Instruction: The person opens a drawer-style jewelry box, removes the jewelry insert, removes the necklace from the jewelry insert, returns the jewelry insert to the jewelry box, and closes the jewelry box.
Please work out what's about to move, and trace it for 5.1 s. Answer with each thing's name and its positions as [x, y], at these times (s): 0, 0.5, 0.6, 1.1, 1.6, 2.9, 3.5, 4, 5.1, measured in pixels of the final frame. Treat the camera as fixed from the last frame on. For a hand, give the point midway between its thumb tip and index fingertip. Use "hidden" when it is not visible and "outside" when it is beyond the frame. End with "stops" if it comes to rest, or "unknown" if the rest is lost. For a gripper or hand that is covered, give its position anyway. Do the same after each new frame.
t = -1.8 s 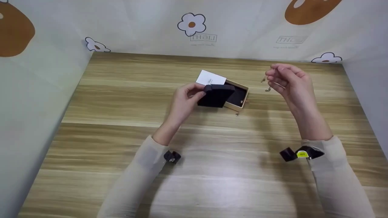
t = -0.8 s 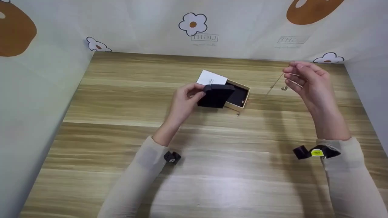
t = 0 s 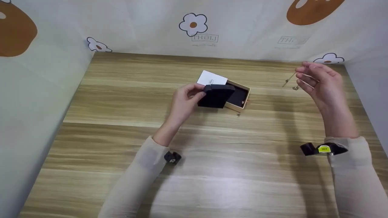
thin chain necklace with pendant: [291, 82] [296, 84] [297, 83] [299, 86] [299, 88] [295, 93] [293, 94] stops
right hand: [303, 67] [309, 67] [310, 67] [312, 70] [311, 73] [308, 79] [306, 81] [304, 82] [299, 87]

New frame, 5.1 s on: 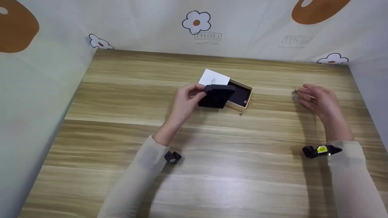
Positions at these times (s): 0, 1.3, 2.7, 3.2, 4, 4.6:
black foam jewelry insert: [216, 96] [214, 96] [216, 96] [218, 96] [221, 97] [226, 99]
left hand: [204, 93] [203, 93] [205, 93] [205, 92] [208, 93] [213, 95]
right hand: [303, 87] [300, 92] [294, 91] [283, 92] [249, 100] [236, 101]

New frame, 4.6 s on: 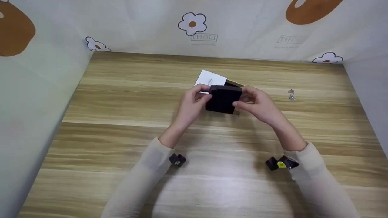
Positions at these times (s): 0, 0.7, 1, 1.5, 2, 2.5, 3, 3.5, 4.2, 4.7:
black foam jewelry insert: [223, 99] [228, 95] [230, 92] [235, 91] [238, 88] [239, 89] [239, 90] [235, 91] stops
right hand: [232, 101] [238, 95] [241, 94] [245, 93] [248, 91] [249, 91] [249, 91] [246, 88] [248, 89] [243, 92]

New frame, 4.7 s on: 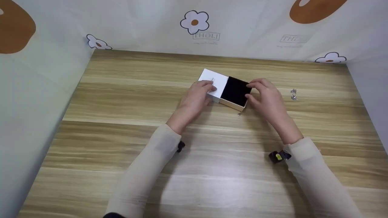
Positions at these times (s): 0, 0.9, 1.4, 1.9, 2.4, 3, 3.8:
right hand: [245, 92] [242, 96] [238, 98] [227, 99] [224, 102] [225, 103] [229, 109]

